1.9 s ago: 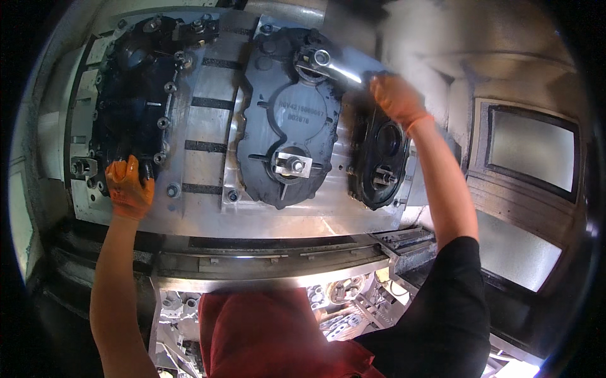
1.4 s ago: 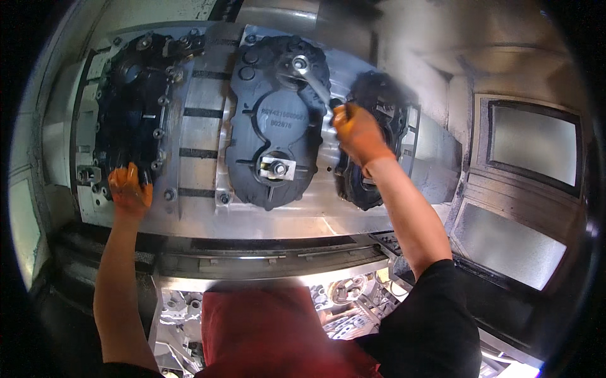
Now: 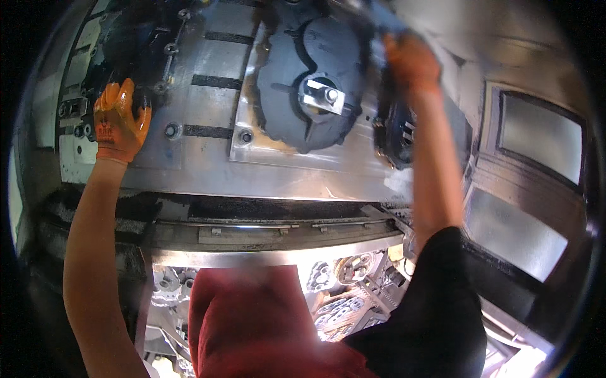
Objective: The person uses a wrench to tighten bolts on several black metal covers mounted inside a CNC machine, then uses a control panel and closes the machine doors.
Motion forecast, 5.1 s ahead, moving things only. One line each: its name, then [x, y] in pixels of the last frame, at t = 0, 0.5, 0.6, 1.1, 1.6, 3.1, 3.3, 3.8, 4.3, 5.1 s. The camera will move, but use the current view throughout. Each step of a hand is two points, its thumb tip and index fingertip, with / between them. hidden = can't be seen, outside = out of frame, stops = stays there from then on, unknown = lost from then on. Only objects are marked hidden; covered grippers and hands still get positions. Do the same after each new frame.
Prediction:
silver combination wrench: [393, 30] [390, 120] [381, 118] [345, 147] [394, 36] [382, 113] [363, 140] [399, 20] [396, 31] [387, 115]
left hand: [138, 105]/[128, 80] [141, 102]/[132, 77] [141, 101]/[132, 75] [143, 94]/[134, 70] [140, 109]/[129, 81] [138, 88]/[128, 66] [144, 97]/[133, 73] [138, 111]/[127, 85] [138, 109]/[131, 86] [141, 107]/[130, 80]
right hand: [386, 36]/[401, 43] [398, 121]/[401, 123] [389, 125]/[390, 126] [347, 161]/[353, 165] [397, 36]/[400, 40] [385, 106]/[390, 113] [379, 134]/[380, 147] [400, 18]/[404, 27] [396, 30]/[400, 34] [397, 108]/[403, 115]

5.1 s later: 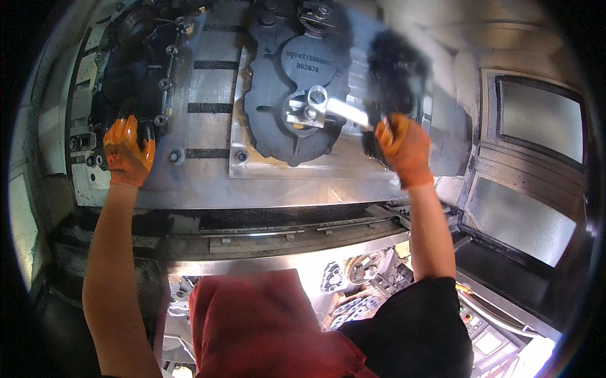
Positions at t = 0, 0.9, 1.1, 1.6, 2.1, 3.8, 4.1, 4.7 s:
silver combination wrench: [371, 123] [425, 147] [425, 170] [421, 147] [373, 163] [428, 75] [400, 107] [427, 66]
left hand: [145, 138]/[132, 115] [127, 135]/[117, 118] [121, 140]/[111, 122] [114, 141]/[106, 123] [126, 133]/[115, 115] [277, 120]/[279, 101] [281, 119]/[279, 96] [271, 122]/[272, 103]
right hand: [380, 115]/[388, 121] [427, 146]/[424, 150] [429, 175]/[427, 179] [425, 152]/[427, 155] [377, 158]/[371, 152] [430, 76]/[429, 80] [400, 114]/[400, 117] [431, 66]/[432, 65]

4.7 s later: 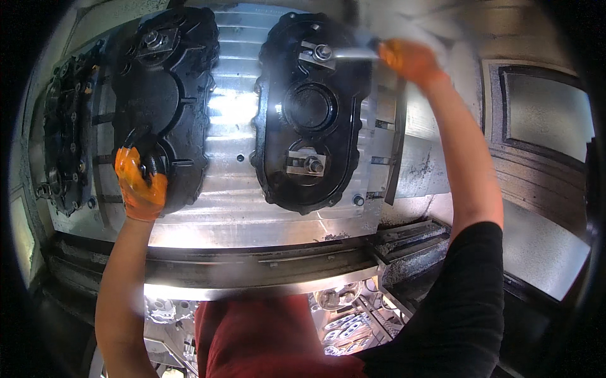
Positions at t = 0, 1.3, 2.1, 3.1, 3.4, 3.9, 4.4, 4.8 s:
silver combination wrench: [379, 54] [329, 122] [400, 65] [381, 118] [399, 77] [406, 46] [393, 85] [350, 117]
left hand: [153, 167]/[139, 152] [150, 168]/[133, 153] [149, 180]/[132, 161] [152, 174]/[136, 151] [151, 179]/[133, 154] [150, 178]/[132, 154] [141, 177]/[130, 155] [145, 179]/[132, 152]
right hand: [383, 51]/[389, 51] [328, 135]/[333, 132] [405, 66]/[407, 65] [383, 137]/[386, 120] [409, 85]/[410, 81] [414, 60]/[415, 52] [397, 96]/[398, 93] [361, 137]/[358, 117]

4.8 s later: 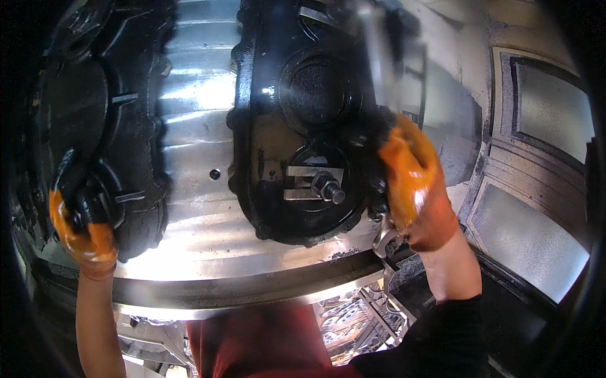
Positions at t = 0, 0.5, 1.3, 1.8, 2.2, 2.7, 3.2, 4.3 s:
silver combination wrench: [385, 113] [385, 195] [254, 233] [390, 202] [368, 184] [351, 199] stops
slotted steel clamp with nut: [314, 184] [314, 184] [314, 184] [314, 184] [314, 184] [302, 163] [313, 177] [310, 171]
left hand: [98, 211]/[77, 179] [93, 190]/[63, 172] [105, 161]/[82, 144] [95, 168]/[69, 150] [93, 186]/[56, 168] [245, 172]/[256, 134] [266, 197]/[268, 165] [259, 187]/[268, 164]
right hand: [402, 146]/[392, 111] [397, 208]/[407, 190] [255, 244]/[240, 231] [378, 213]/[391, 200] [347, 205]/[363, 187] [348, 209]/[368, 194] [352, 220]/[377, 208] [350, 178]/[388, 137]

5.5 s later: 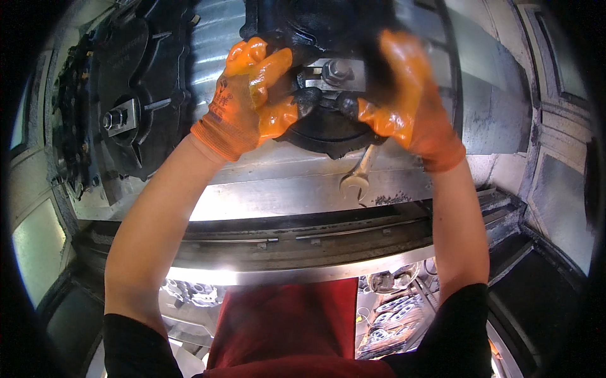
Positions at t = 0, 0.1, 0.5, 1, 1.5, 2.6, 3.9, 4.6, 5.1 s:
silver combination wrench: [379, 128] [379, 128] [379, 128] [379, 128] [374, 127] [415, 105] [431, 41] [403, 4] outside
left hand: [256, 52]/[286, 58] [259, 51]/[291, 56] [266, 61]/[291, 63] [321, 110]/[302, 59] [305, 72]/[314, 45] [138, 120]/[114, 100] [141, 117]/[122, 101] [137, 118]/[126, 95] [143, 129]/[125, 101]
right hand: [357, 108]/[372, 53] [353, 132]/[370, 75] [353, 88]/[355, 49] [373, 160]/[408, 140] [336, 204]/[350, 188] [451, 137]/[446, 131] [434, 65]/[428, 66] [387, 10]/[387, 8] outside

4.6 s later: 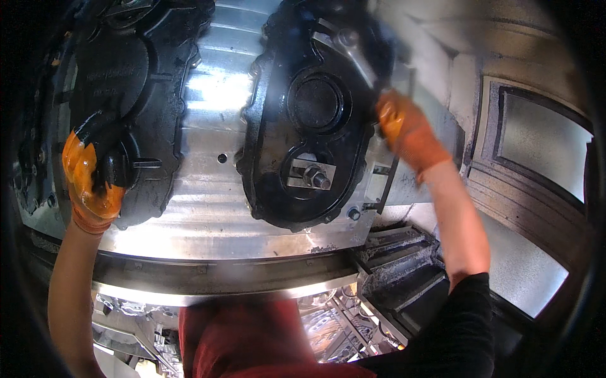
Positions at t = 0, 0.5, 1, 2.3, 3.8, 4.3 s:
silver combination wrench: [383, 96] [404, 81] [347, 120] [402, 86] [371, 166] [379, 168]
left hand: [115, 162]/[108, 137] [116, 168]/[102, 137] [117, 168]/[103, 137] [118, 170]/[101, 140] [111, 142]/[95, 116] [113, 128]/[99, 104]
right hand: [369, 109]/[369, 102] [405, 95]/[405, 89] [342, 114]/[341, 117] [403, 90]/[404, 91] [371, 169]/[378, 163] [371, 182]/[392, 179]

